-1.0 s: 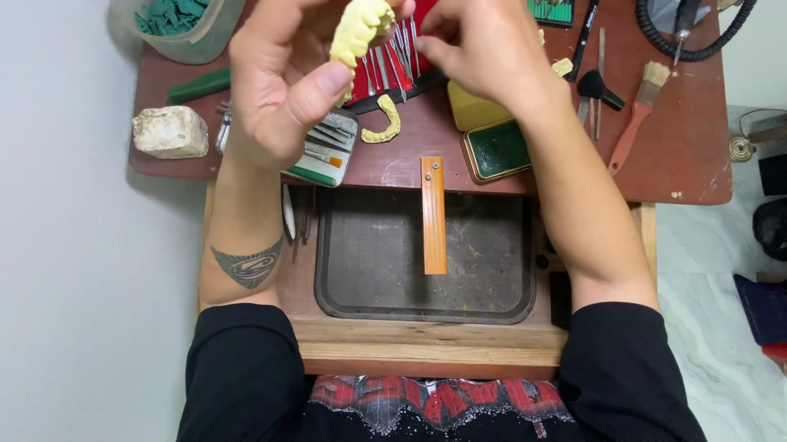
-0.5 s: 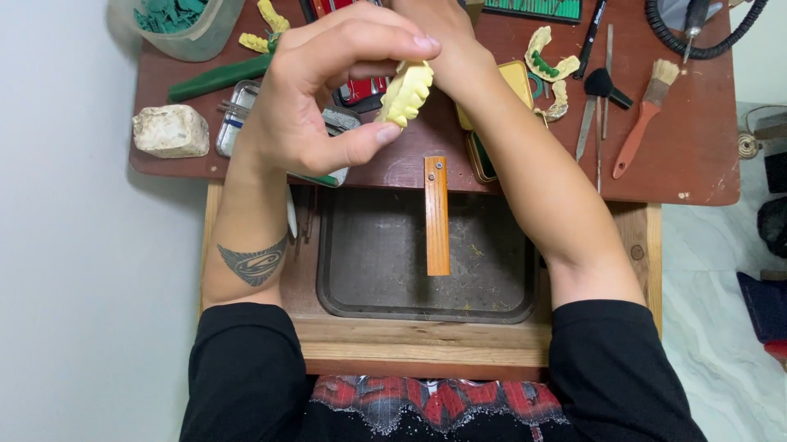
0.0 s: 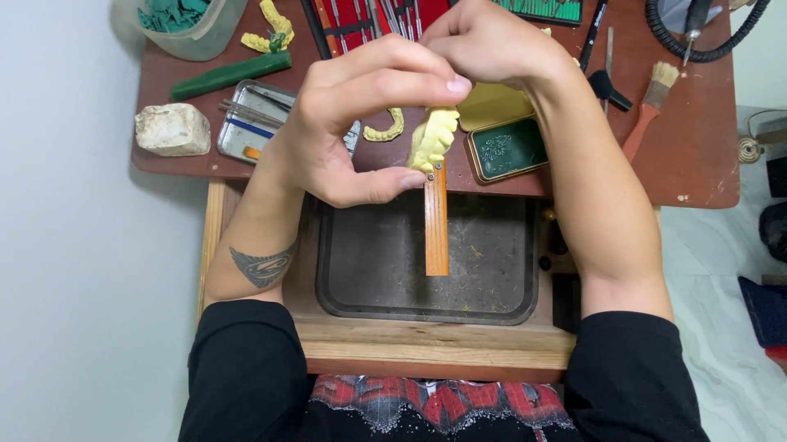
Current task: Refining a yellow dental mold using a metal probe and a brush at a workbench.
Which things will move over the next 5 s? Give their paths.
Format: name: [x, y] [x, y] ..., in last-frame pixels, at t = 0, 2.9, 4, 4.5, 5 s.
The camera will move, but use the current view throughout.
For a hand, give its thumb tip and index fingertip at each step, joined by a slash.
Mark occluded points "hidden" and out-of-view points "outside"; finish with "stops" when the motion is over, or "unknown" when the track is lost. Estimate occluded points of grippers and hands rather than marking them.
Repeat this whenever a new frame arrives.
yellow dental mold with full teeth: [434, 138] [386, 82] [389, 84] [390, 82] [395, 107]
left hand: [423, 172]/[456, 94] [382, 103]/[402, 44] [386, 107]/[403, 46] [390, 102]/[404, 40] [390, 122]/[413, 85]
right hand: [434, 57]/[434, 81] [395, 16]/[396, 8] [395, 46]/[396, 25] [420, 88]/[410, 40] [512, 24]/[527, 55]

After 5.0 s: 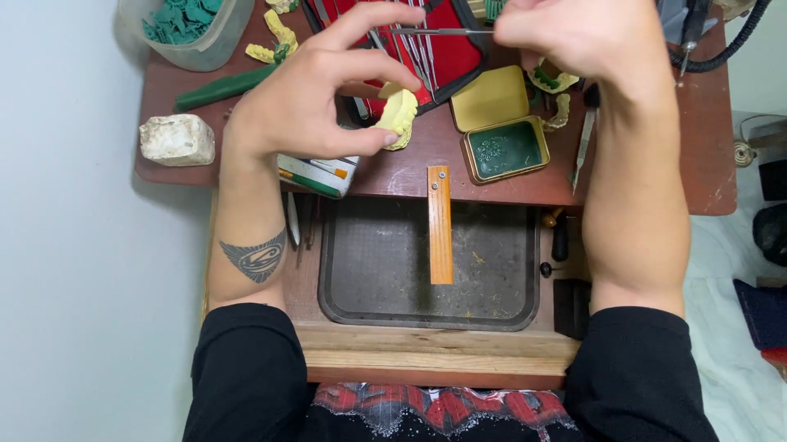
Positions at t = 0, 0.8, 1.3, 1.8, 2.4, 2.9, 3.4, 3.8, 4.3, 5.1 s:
yellow dental mold with full teeth: [397, 117] [472, 190] [486, 231] [469, 246] [465, 238] stops
double-ended metal probe: [487, 32] [666, 164] [635, 294] [641, 315] [635, 304] [633, 303] [630, 300] [627, 309] [621, 298] [624, 302]
left hand: [392, 130]/[416, 95] [474, 206]/[506, 162] [474, 264]/[496, 195] [451, 250]/[512, 225] [454, 231]/[503, 226] [455, 228]/[500, 227] [453, 228]/[499, 230] stops
right hand: [511, 33]/[526, 64] [625, 124]/[602, 111] [547, 287]/[590, 270] [537, 291]/[584, 284] [529, 276]/[572, 270] [520, 270]/[563, 271] [526, 274]/[563, 271] [517, 269]/[552, 273] stops

